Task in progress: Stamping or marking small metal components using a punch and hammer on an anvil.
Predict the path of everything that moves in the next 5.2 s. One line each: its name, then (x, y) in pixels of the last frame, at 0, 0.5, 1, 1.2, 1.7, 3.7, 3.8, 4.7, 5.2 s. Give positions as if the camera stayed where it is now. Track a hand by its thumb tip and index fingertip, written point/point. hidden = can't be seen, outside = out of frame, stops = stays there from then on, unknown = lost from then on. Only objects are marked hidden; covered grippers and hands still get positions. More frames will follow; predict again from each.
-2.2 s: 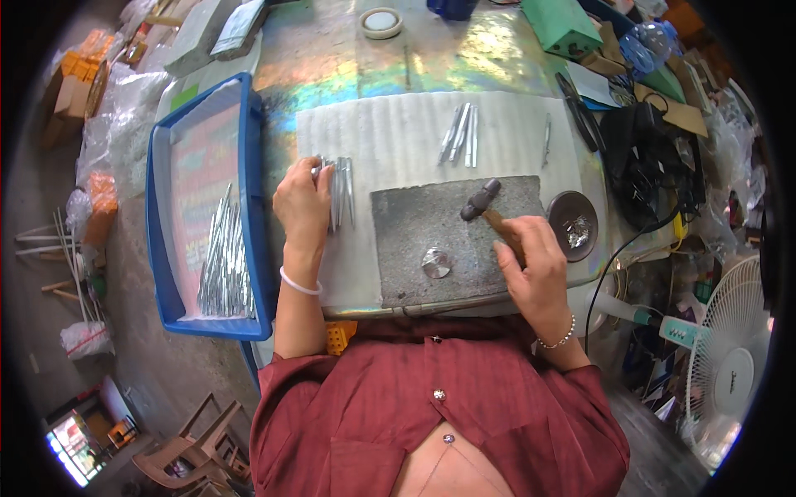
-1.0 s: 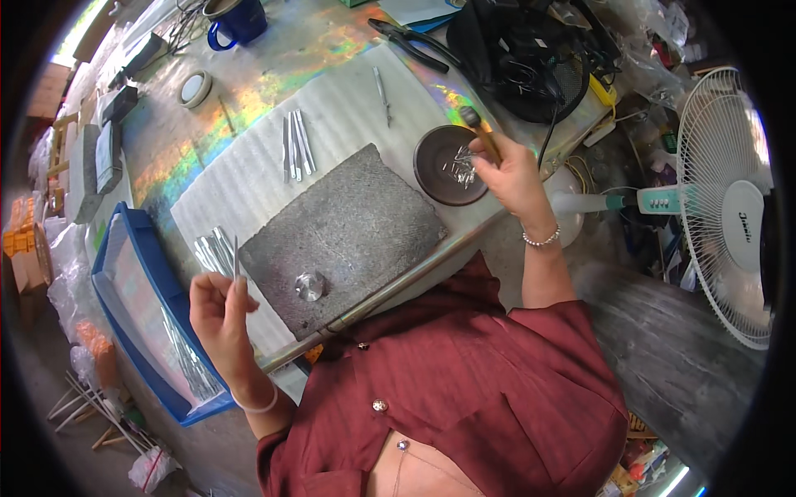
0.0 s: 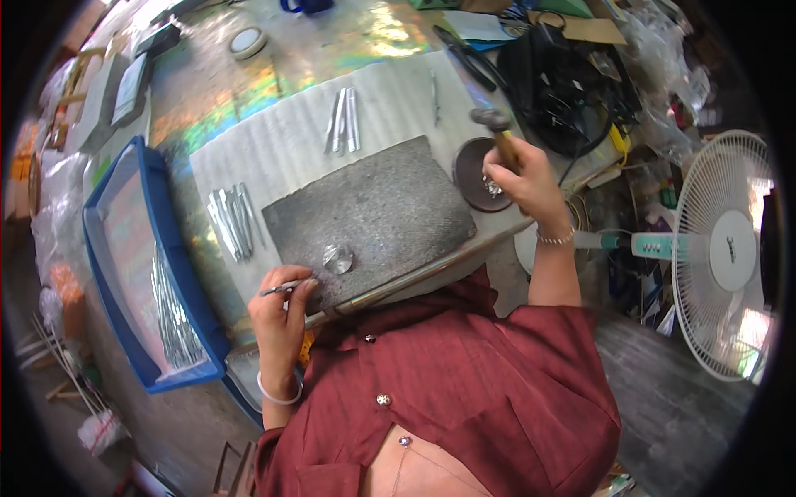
ball-peen hammer with wooden handle: (504, 144) (361, 253) (349, 251) (354, 249) (387, 219) (419, 255) (422, 262) (403, 305) (465, 360)
slim tapered silver metal piece: (285, 287) (295, 271) (282, 282) (280, 287) (273, 269) (356, 271) stops
left hand: (305, 283)/(303, 276) (303, 278)/(317, 271) (299, 292)/(309, 283) (311, 292)/(318, 285) (300, 272)/(305, 266) (340, 272)/(345, 263) stops
right hand: (491, 171)/(493, 168) (350, 300)/(344, 289) (336, 300)/(329, 285) (336, 297)/(332, 280) (369, 249)/(371, 231) (428, 302)/(388, 258) (432, 306)/(390, 263) (433, 323)/(386, 285) (496, 370)/(469, 337)

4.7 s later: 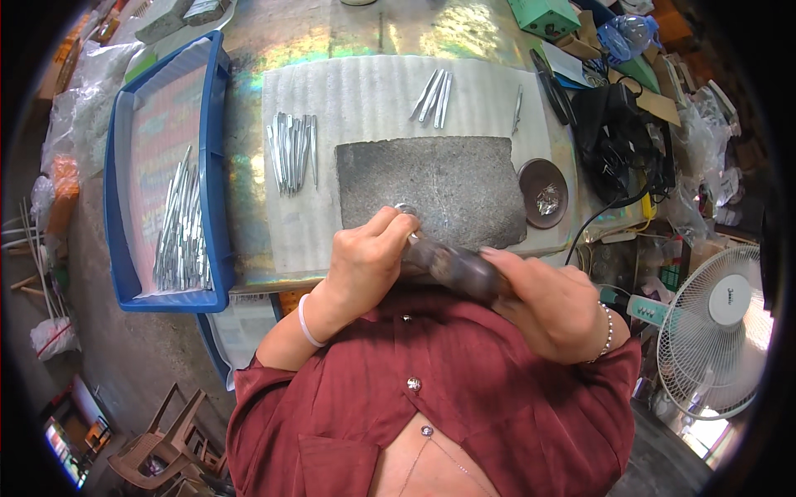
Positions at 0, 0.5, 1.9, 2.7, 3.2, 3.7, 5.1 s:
ball-peen hammer with wooden handle: (479, 278) (537, 337) (466, 190) stops
slim tapered silver metal piece: (410, 232) (415, 237) (357, 249) (403, 244) (397, 258) (397, 268) (445, 250)
slim tapered silver metal piece: (517, 109) (517, 109) (536, 123) (415, 240) (402, 260) (401, 268) (451, 250)
left hand: (400, 235)/(413, 227) (402, 233)/(413, 229) (362, 237)/(372, 214) (400, 254)/(393, 252) (404, 244)/(394, 244) (409, 249)/(400, 246) (468, 231)/(442, 234)
right hand: (497, 303)/(488, 250) (552, 355)/(561, 310) (536, 111)/(531, 115) (409, 252)/(413, 237) (406, 205)/(418, 217) (406, 202)/(415, 215) (475, 194)/(476, 211)

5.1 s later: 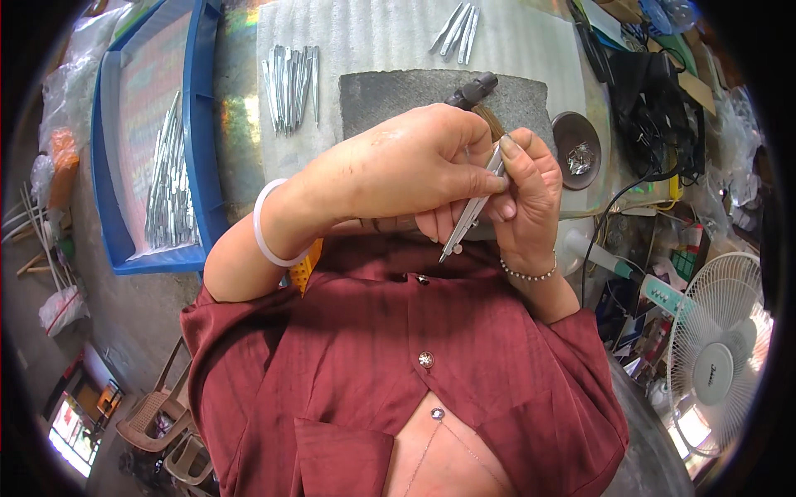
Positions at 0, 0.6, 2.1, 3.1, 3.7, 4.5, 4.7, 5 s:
slim tapered silver metal piece: (471, 203) (340, 149) (396, 233) (398, 229) (407, 232) (389, 233) (382, 233) (355, 176)
slim tapered silver metal piece: (479, 204) (589, 64) (564, 63) stops
left hand: (501, 183)/(468, 183) (334, 143)/(334, 129) (397, 239)/(399, 236) (417, 248)/(384, 242) (408, 241)/(409, 237) (392, 240)/(397, 237) (388, 235)/(394, 233) (307, 197)/(324, 174)
right hand: (512, 139)/(510, 160) (587, 30)/(586, 38) (389, 200)/(397, 202) (407, 188)/(393, 197) (409, 189)/(407, 198) (383, 193)/(384, 197) (376, 188)/(375, 195) (386, 162)/(380, 161)

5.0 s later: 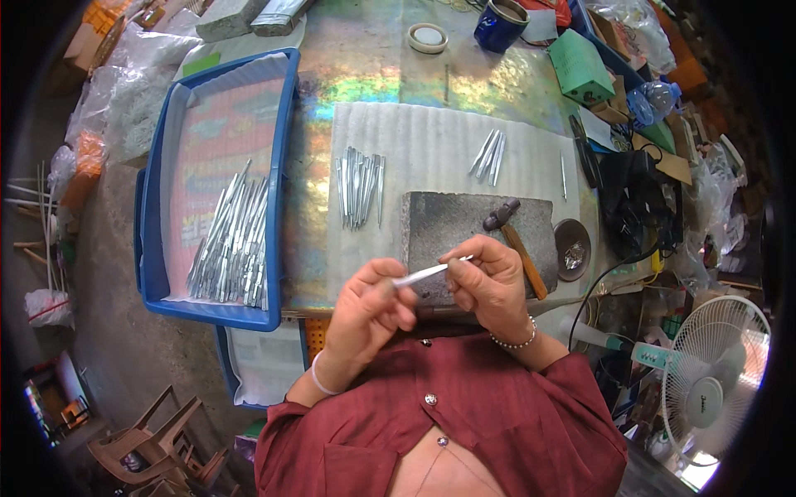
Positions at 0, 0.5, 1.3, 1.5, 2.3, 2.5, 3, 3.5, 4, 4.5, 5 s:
ball-peen hammer with wooden handle: (514, 240) (514, 240) (512, 238) (504, 236) (592, 246) (581, 236) (572, 226) (576, 231) (594, 247) (511, 273) (508, 272)
slim tapered silver metal piece: (425, 273) (354, 194) hidden hidden hidden hidden hidden hidden hidden hidden hidden
slim tapered silver metal piece: hidden hidden (488, 149) (473, 145) (459, 211) (425, 242) (434, 283) (411, 276) (426, 260) (460, 263) (455, 265)
left hand: (386, 285)/(398, 269) (358, 184)/(351, 179) (463, 156)/(459, 148) (464, 153)/(455, 143) (421, 205)/(421, 200) (393, 242)/(387, 238) (417, 289)/(423, 281) (415, 281)/(418, 276) (434, 278)/(437, 268) (453, 273)/(464, 274) (453, 279)/(463, 276)
right hand: (450, 265)/(445, 264) (462, 297)/(460, 280) (515, 272)/(526, 246) (515, 270)/(526, 241) (585, 254)/(584, 252) (573, 246)/(578, 245) (568, 239)/(573, 239) (571, 245)/(573, 245) (572, 257)/(575, 255) (489, 309)/(489, 292) (485, 310)/(488, 294)

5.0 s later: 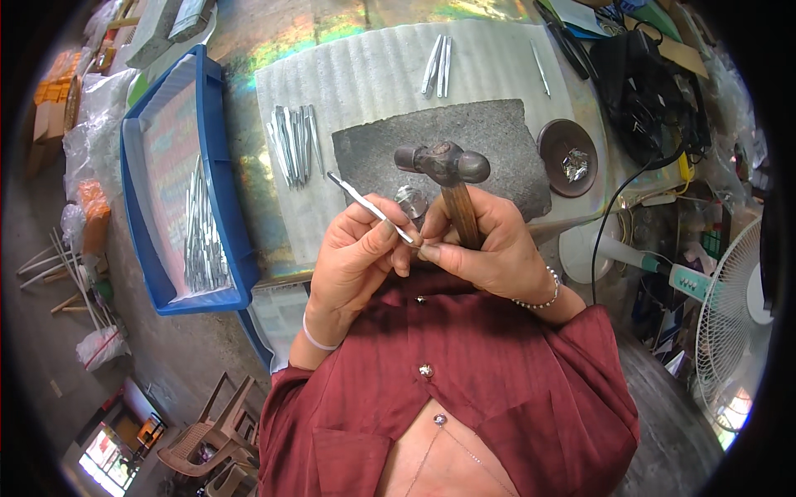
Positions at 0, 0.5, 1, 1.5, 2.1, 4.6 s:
ball-peen hammer with wooden handle: (456, 201) (452, 200) (416, 199) (462, 181) (459, 186) (504, 287)
slim tapered silver metal piece: (371, 207) (352, 217) (325, 203) (356, 201) (360, 207) (416, 222)
left hand: (380, 224)/(398, 216) (396, 235)/(400, 225) (354, 213)/(360, 207) (391, 208)/(396, 203) (393, 208)/(398, 204) (405, 216)/(414, 210)
right hand: (432, 254)/(432, 234) (429, 247)/(430, 229) (419, 224)/(417, 182) (457, 206)/(460, 175) (457, 207)/(458, 177) (532, 322)/(523, 286)

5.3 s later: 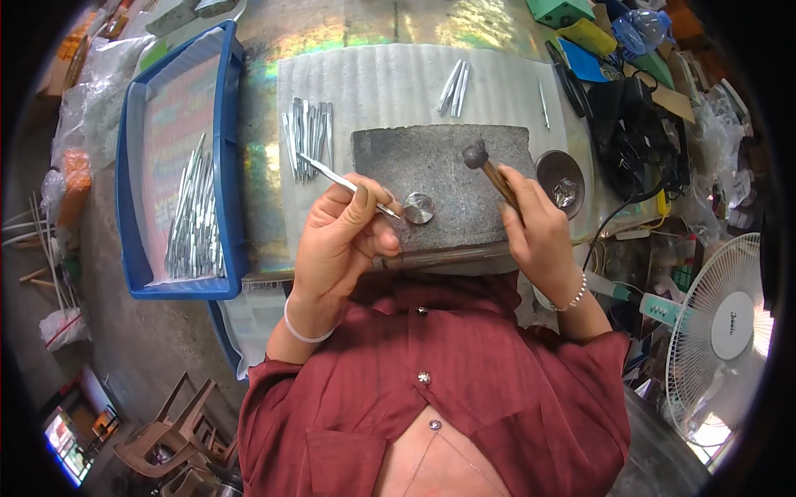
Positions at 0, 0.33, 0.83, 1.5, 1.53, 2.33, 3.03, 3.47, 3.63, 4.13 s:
ball-peen hammer with wooden handle: (496, 179) (469, 174) (463, 185) stops
slim tapered silver metal piece: (544, 103) (544, 103) (541, 103) (544, 168) (537, 179) (464, 179) (414, 270) (403, 280) (439, 265) (437, 252)
slim tapered silver metal piece: (351, 186) (339, 189) (341, 211) (412, 210) (418, 203) (449, 184) (326, 208) (319, 247) (327, 245) (412, 235)
left hand: (359, 189)/(379, 198) (359, 197)/(378, 203) (363, 225)/(370, 206) (417, 219)/(426, 197) (424, 216)/(433, 193) (451, 198)/(447, 193) (327, 207)/(334, 196) (323, 247)/(327, 233) (332, 255)/(332, 230) (411, 249)/(417, 233)
right hand: (506, 209)/(506, 166) (486, 205)/(481, 167) (547, 103)/(556, 94) (542, 161)/(534, 140) (535, 175)/(526, 152) (459, 188)/(472, 180) (442, 283)/(430, 275) (423, 284)/(420, 275) (443, 280)/(436, 266) (444, 242)/(435, 232)

